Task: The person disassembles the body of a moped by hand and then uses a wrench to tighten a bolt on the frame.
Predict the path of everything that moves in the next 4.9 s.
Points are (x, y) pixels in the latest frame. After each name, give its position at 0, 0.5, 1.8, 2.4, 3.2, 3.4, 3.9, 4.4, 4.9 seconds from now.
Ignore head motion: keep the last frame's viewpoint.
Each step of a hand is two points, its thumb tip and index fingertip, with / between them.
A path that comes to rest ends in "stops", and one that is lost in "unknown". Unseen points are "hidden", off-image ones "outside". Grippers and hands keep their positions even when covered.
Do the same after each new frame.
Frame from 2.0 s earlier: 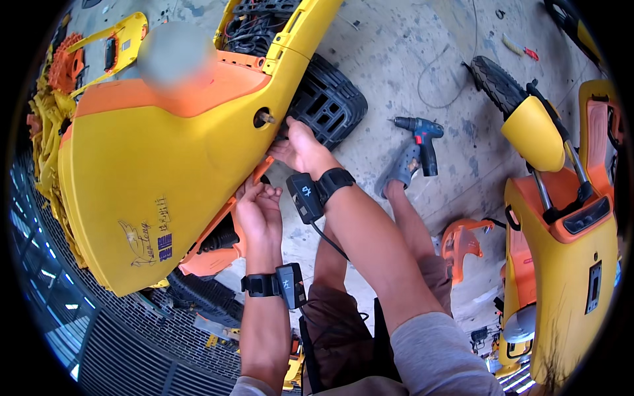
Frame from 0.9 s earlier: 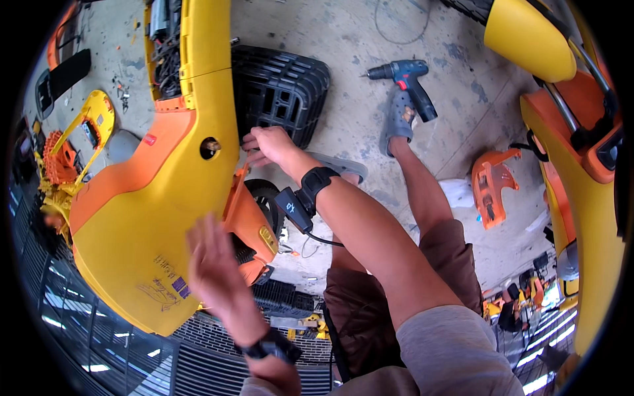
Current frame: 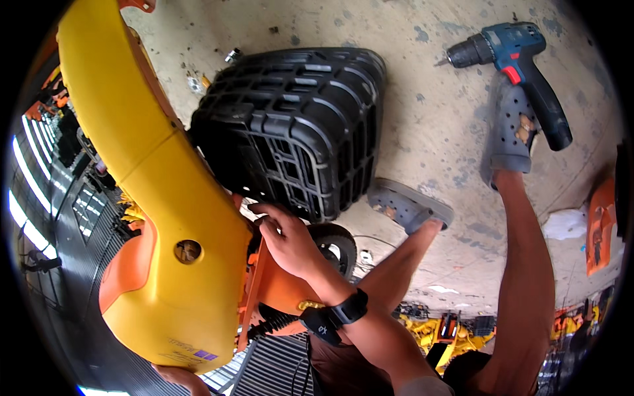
yellow side fairing with logo and stickers: (178, 277) (180, 276) (158, 316) (165, 318) (177, 307) (177, 305) (214, 288) (221, 287) (210, 300)
left hand: (152, 363)/(155, 350) (154, 361)/(156, 348) (181, 355)/(188, 346) (176, 356)/(183, 349) (171, 354)/(172, 343) (173, 354)/(174, 344) (177, 355)/(179, 346) (169, 357)/(173, 346) (169, 358)/(183, 348)
right hand: (265, 221)/(255, 206) (208, 162)/(202, 143) (106, 74)/(157, 10) (117, 64)/(182, 19) (210, 118)/(217, 107) (212, 131)/(211, 111) (351, 60)/(346, 55) (515, 92)/(539, 81) (510, 92)/(523, 92)

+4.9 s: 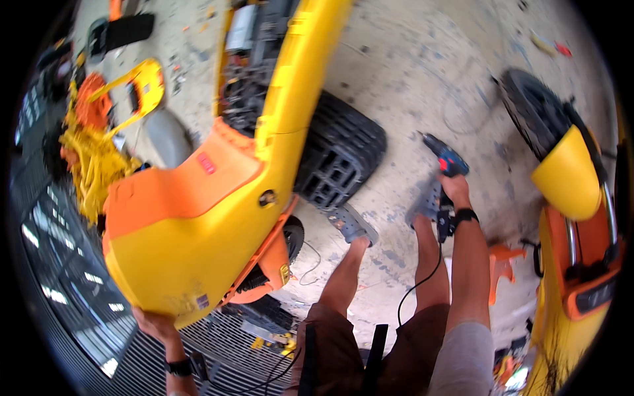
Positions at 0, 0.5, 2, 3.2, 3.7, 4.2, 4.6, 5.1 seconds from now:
yellow side fairing with logo and stickers: (193, 252) (192, 254) (175, 307) (156, 333) (153, 328) (154, 323) (188, 286) (199, 235)
blue cordless drill: (448, 158) (456, 165) (455, 172) stops
left hand: (136, 311)/(143, 302) (143, 303)/(151, 304) (203, 303)/(202, 291) (161, 286)/(165, 271) (170, 289)/(174, 277) (204, 345)/(200, 326) (206, 328)/(196, 309) (210, 324)/(192, 311)
right hand: (439, 178)/(447, 179) (460, 188)/(473, 189) (186, 323)/(173, 309) (170, 371)/(139, 342) (163, 369)/(136, 338) (139, 347)/(128, 330) (310, 221)/(311, 219) (295, 197)/(275, 198)

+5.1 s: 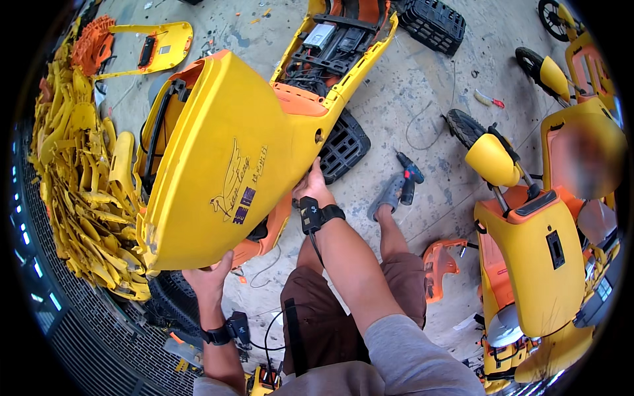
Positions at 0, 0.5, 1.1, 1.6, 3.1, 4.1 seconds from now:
yellow side fairing with logo and stickers: (238, 158) (222, 157) (225, 156) (222, 133) (232, 159) (226, 142)
left hand: (226, 251)/(205, 234) (211, 232)/(209, 224) (211, 277)/(211, 266) (187, 267)/(162, 253) (171, 194)/(147, 178) (169, 142)/(159, 135)
right hand: (318, 154)/(297, 155) (319, 154)/(299, 157) (315, 160)/(297, 165) (319, 153)/(297, 155) (461, 251)/(456, 245) (434, 317)/(431, 313)

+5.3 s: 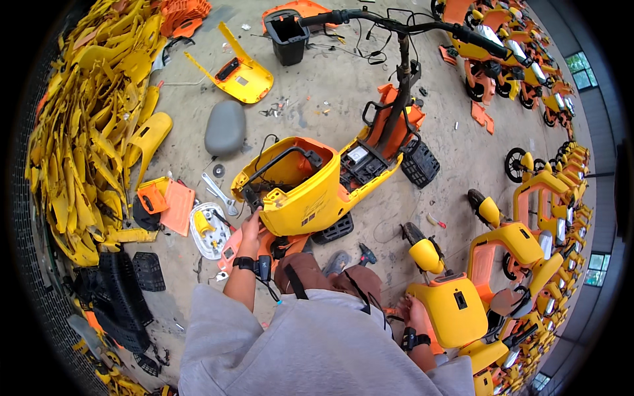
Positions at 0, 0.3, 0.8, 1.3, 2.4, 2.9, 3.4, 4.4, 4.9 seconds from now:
yellow side fairing with logo and stickers: (309, 203) (309, 203) (309, 203) (309, 203) (354, 252) (355, 249) (347, 249) (353, 249) (355, 246)
yellow side fairing: (263, 163) (263, 163) (263, 163) (263, 163) (298, 211) (298, 210) (298, 207) stops
partly stripped moped: (347, 173) (347, 173) (347, 173) (347, 170) (360, 189) (359, 187) (363, 188) stops
left hand: (257, 210)/(256, 212) (263, 209)/(263, 208) (255, 210)/(255, 206) (248, 219)/(254, 216) (298, 265)/(302, 264) (304, 256)/(307, 255) (299, 249)/(304, 251) (293, 254)/(293, 255) (295, 256)/(300, 255)
right hand: (411, 295)/(406, 293) (417, 269)/(413, 267) (460, 78)/(472, 61) (488, 74)/(489, 72) (524, 181)/(524, 168) (520, 178)/(523, 165) (513, 184)/(515, 173) stops

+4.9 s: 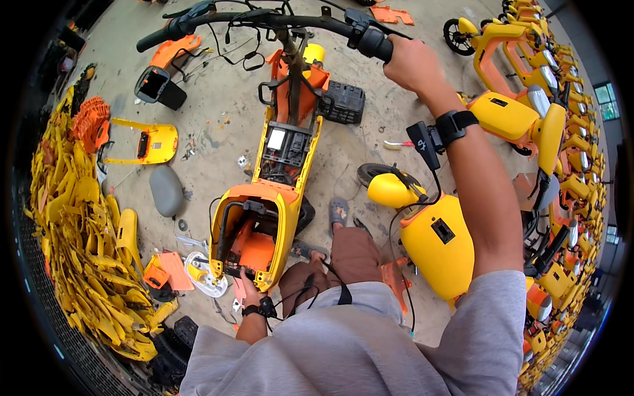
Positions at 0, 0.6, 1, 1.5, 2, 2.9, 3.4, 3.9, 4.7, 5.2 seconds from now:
yellow side fairing with logo and stickers: (285, 236) (284, 236) (286, 235) (290, 232) (285, 234) (279, 251) stops
left hand: (242, 269)/(252, 264) (283, 278)/(273, 275) (286, 280)/(272, 280) (281, 264)/(275, 265) (248, 272)/(245, 269) (238, 358)/(240, 354) (256, 380)/(257, 378) (267, 386)/(266, 383) (218, 380)/(216, 374) (151, 315)/(150, 309)
right hand: (395, 63)/(393, 49) (410, 101)/(441, 85) (305, 255)/(303, 265) (291, 251)/(279, 256) (294, 249)/(285, 251) (307, 236)/(301, 242) (348, 221)/(346, 221) (255, 273)/(252, 257) (257, 272)/(259, 256) (260, 273)/(268, 263)

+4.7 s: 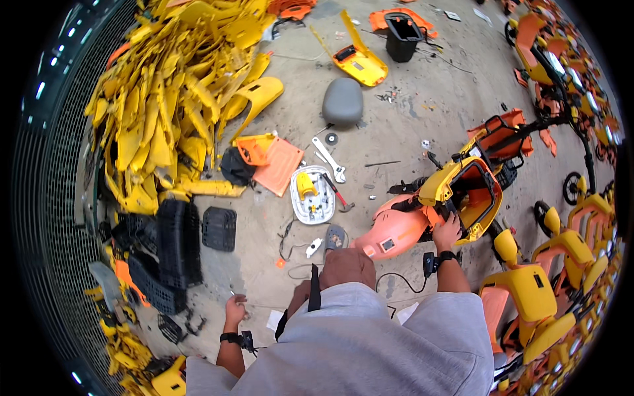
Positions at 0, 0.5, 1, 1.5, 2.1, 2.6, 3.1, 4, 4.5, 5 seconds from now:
yellow side fairing: (441, 183) (441, 183) (441, 183) (441, 183) (441, 183) (441, 183) (447, 171) (447, 167) (446, 165) (442, 162)
left hand: (241, 302)/(245, 294) (250, 173)/(254, 167) (283, 98)/(285, 101) (304, 46)/(303, 50) (463, 38)/(463, 40) (536, 58)/(536, 59) (539, 68)/(539, 67) (534, 65)/(536, 64) stops
right hand: (441, 223)/(454, 213) (448, 226)/(455, 224) (439, 201)/(449, 206) (431, 186)/(444, 200) (442, 180)/(439, 191) (420, 183)/(415, 195) (430, 203)/(417, 205) (430, 192)/(415, 197) (422, 186)/(410, 185) (410, 175)/(403, 171)

